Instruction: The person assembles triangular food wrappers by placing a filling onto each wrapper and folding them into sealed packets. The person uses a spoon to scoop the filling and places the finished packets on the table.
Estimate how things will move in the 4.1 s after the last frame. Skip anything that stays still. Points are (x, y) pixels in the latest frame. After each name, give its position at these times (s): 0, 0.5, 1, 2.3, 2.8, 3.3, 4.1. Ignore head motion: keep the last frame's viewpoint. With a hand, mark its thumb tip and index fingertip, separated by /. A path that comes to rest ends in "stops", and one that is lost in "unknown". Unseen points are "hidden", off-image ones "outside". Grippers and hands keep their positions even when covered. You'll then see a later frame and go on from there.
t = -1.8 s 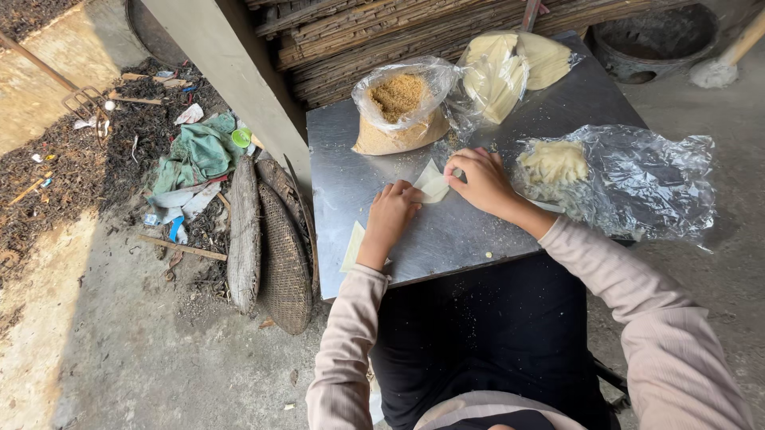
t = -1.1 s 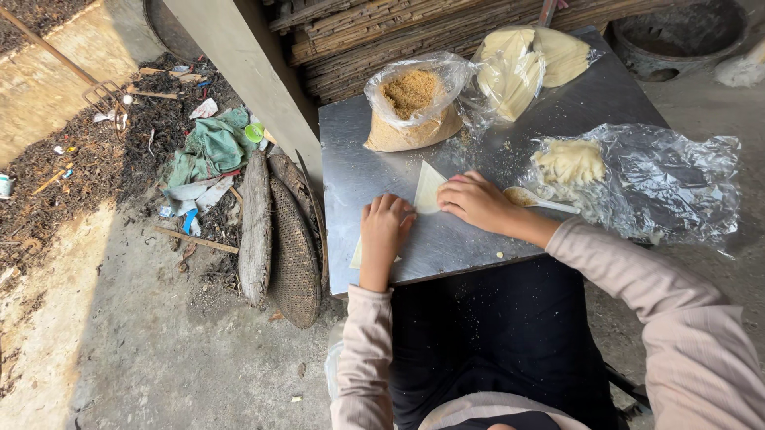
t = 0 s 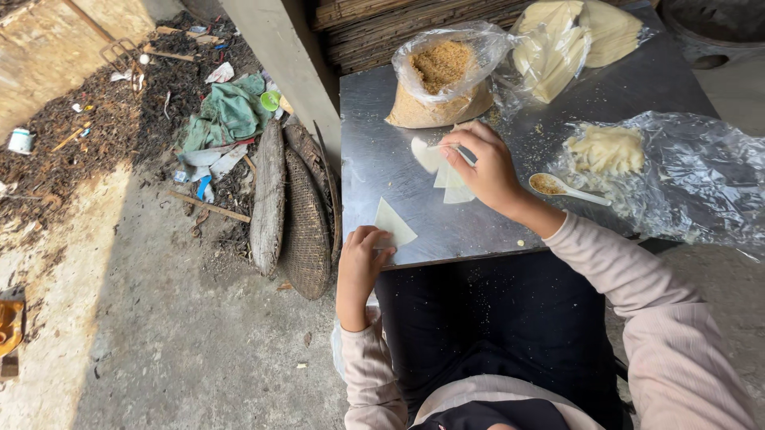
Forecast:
triangular pastry wrapper: (393, 226) (398, 223) (456, 263) (482, 218) (475, 223) stops
triangular pastry wrapper: (429, 154) (466, 197) (481, 191) stops
left hand: (395, 248)/(388, 233) (389, 244)/(384, 239) (441, 247)/(438, 231) (469, 238)/(468, 224) (472, 239)/(467, 218) (469, 221)/(447, 190) (455, 217)/(453, 205)
right hand: (447, 153)/(447, 146) (480, 213)/(476, 203) (447, 255)/(439, 237) (609, 183)/(591, 169) (621, 167)/(601, 150) (496, 203)/(465, 180) (511, 186)/(484, 165)

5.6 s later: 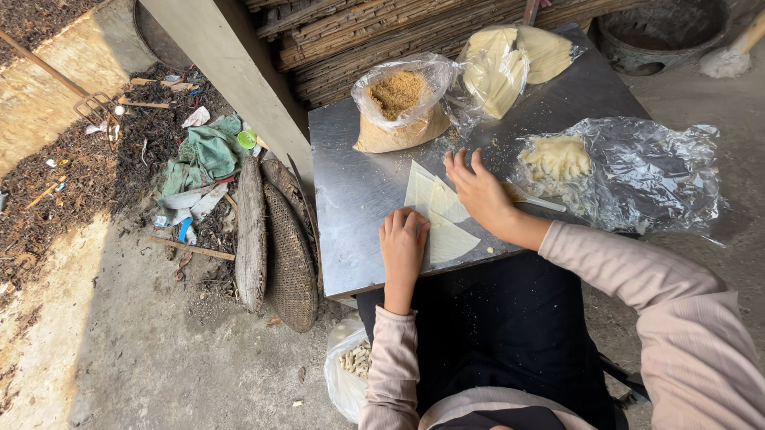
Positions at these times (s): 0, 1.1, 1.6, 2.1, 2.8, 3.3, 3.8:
left hand: (428, 225)/(422, 221) (420, 218)/(411, 195) stops
right hand: (466, 189)/(451, 166) (445, 177)/(413, 166) (448, 179)/(420, 161) (565, 176)/(539, 168) (535, 157)/(519, 153) (567, 168)/(555, 165) (572, 181)/(560, 179)

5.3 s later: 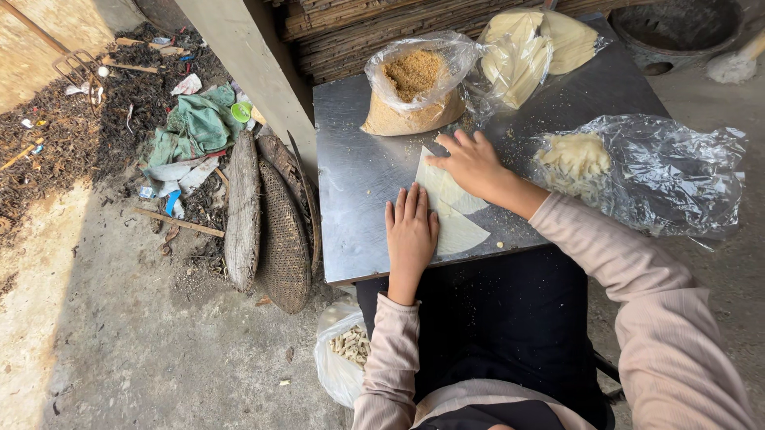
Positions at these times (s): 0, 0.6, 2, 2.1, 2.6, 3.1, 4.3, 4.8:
white plastic spoon: (542, 197) (542, 197) (522, 152) (509, 112) (422, 78) (473, 175) (488, 226) (515, 204)
left hand: (433, 213)/(421, 188) (435, 212)/(422, 189) (451, 255)/(448, 245) (451, 254)/(445, 246) (444, 245)/(438, 241) (447, 249)/(441, 243) (453, 251)/(448, 247) (456, 255)/(456, 238)
right hand: (453, 160)/(427, 155) (457, 164)/(423, 159) (545, 140)/(542, 140) (532, 103)/(531, 104) (444, 70)/(438, 72) (497, 160)/(492, 163) (509, 223)/(506, 219) (535, 198)/(531, 197)

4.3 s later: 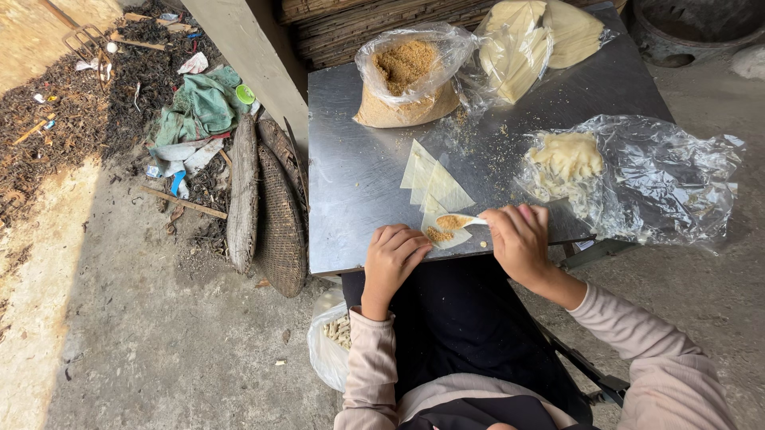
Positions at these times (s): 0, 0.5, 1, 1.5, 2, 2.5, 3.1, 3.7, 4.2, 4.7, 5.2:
white plastic spoon: (466, 221) (495, 201) stops
triangular pastry wrapper: (445, 234) (445, 230) (441, 226) (437, 229) (432, 221) (432, 219) (425, 212) (424, 209) (422, 203) (424, 199) (433, 170)
left hand: (429, 245)/(425, 241) (433, 249)/(433, 232) (434, 250)/(433, 239) (429, 234)/(427, 230) (429, 229)/(428, 223) (430, 227)/(427, 221) (429, 218)/(424, 211) (426, 214)/(424, 206) (423, 216)/(421, 200) (422, 214)/(422, 210) (418, 218)/(422, 211)
right hand: (488, 219)/(486, 214) (516, 194)/(512, 193) (467, 245)/(463, 227) (442, 242)/(441, 225) (436, 220)/(436, 216) (438, 220)/(437, 215) (438, 220)/(434, 209) (433, 216)/(433, 205) (434, 206)/(429, 197) (432, 203)/(429, 192) (454, 184)/(436, 154)

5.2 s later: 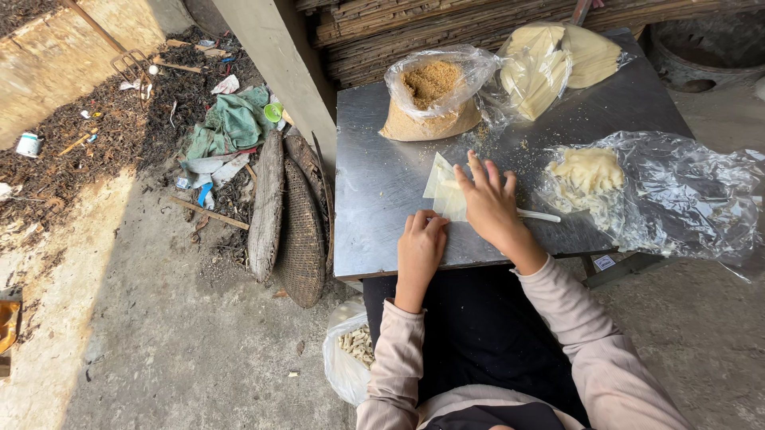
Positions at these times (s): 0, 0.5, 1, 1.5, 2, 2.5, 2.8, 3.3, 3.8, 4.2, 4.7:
white plastic spoon: (524, 213) (524, 213) (526, 203) (502, 194) (473, 205) (518, 189) stops
triangular pastry wrapper: (455, 185) (443, 205) (351, 295) hidden hidden hidden hidden hidden hidden hidden hidden
triangular pastry wrapper: (452, 203) (452, 203) (452, 203) (452, 203) (452, 203) (470, 199) (473, 205) (466, 200) (463, 195) stops
left hand: (441, 228)/(444, 222) (445, 221)/(447, 197) (351, 300)/(350, 297) (357, 320)/(352, 324) (447, 231)/(438, 215) (459, 216)/(455, 206) (460, 223)/(465, 206) (458, 204)/(457, 200) (460, 206)/(458, 200) (457, 201)/(456, 198) (458, 199)/(457, 194)
right hand: (476, 197)/(459, 168) (498, 206)/(493, 194) (548, 212)/(554, 205) (529, 190)/(526, 186) (497, 223)/(485, 209) (496, 216)/(503, 202) (481, 214)/(481, 201) (467, 206)/(467, 200) (467, 203)/(466, 199) (473, 200)/(466, 196) (467, 200)/(464, 193)

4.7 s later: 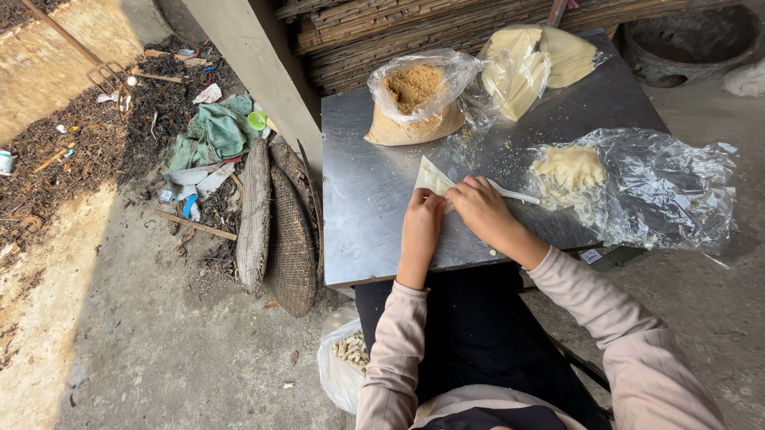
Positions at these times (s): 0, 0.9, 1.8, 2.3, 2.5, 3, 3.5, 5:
white plastic spoon: (503, 192) (503, 192) (503, 192) (503, 192) (503, 192) (553, 160) (482, 72) (451, 243)
triangular pastry wrapper: (443, 201) (439, 190) (438, 168) (445, 169) (420, 217) hidden hidden hidden
left hand: (443, 202)/(442, 197) (438, 205)/(437, 188) (439, 209)/(438, 205) (439, 209)/(430, 186) (434, 216)/(428, 197) (344, 292)/(336, 281) (396, 269)/(395, 267) (423, 274)/(419, 266)
right hand: (452, 203)/(449, 196) (447, 195)/(442, 184) (447, 171)/(437, 148) (453, 169)/(450, 160) (437, 213)/(435, 207) (559, 177)/(568, 168) (502, 69)/(498, 67) (467, 240)/(462, 234)

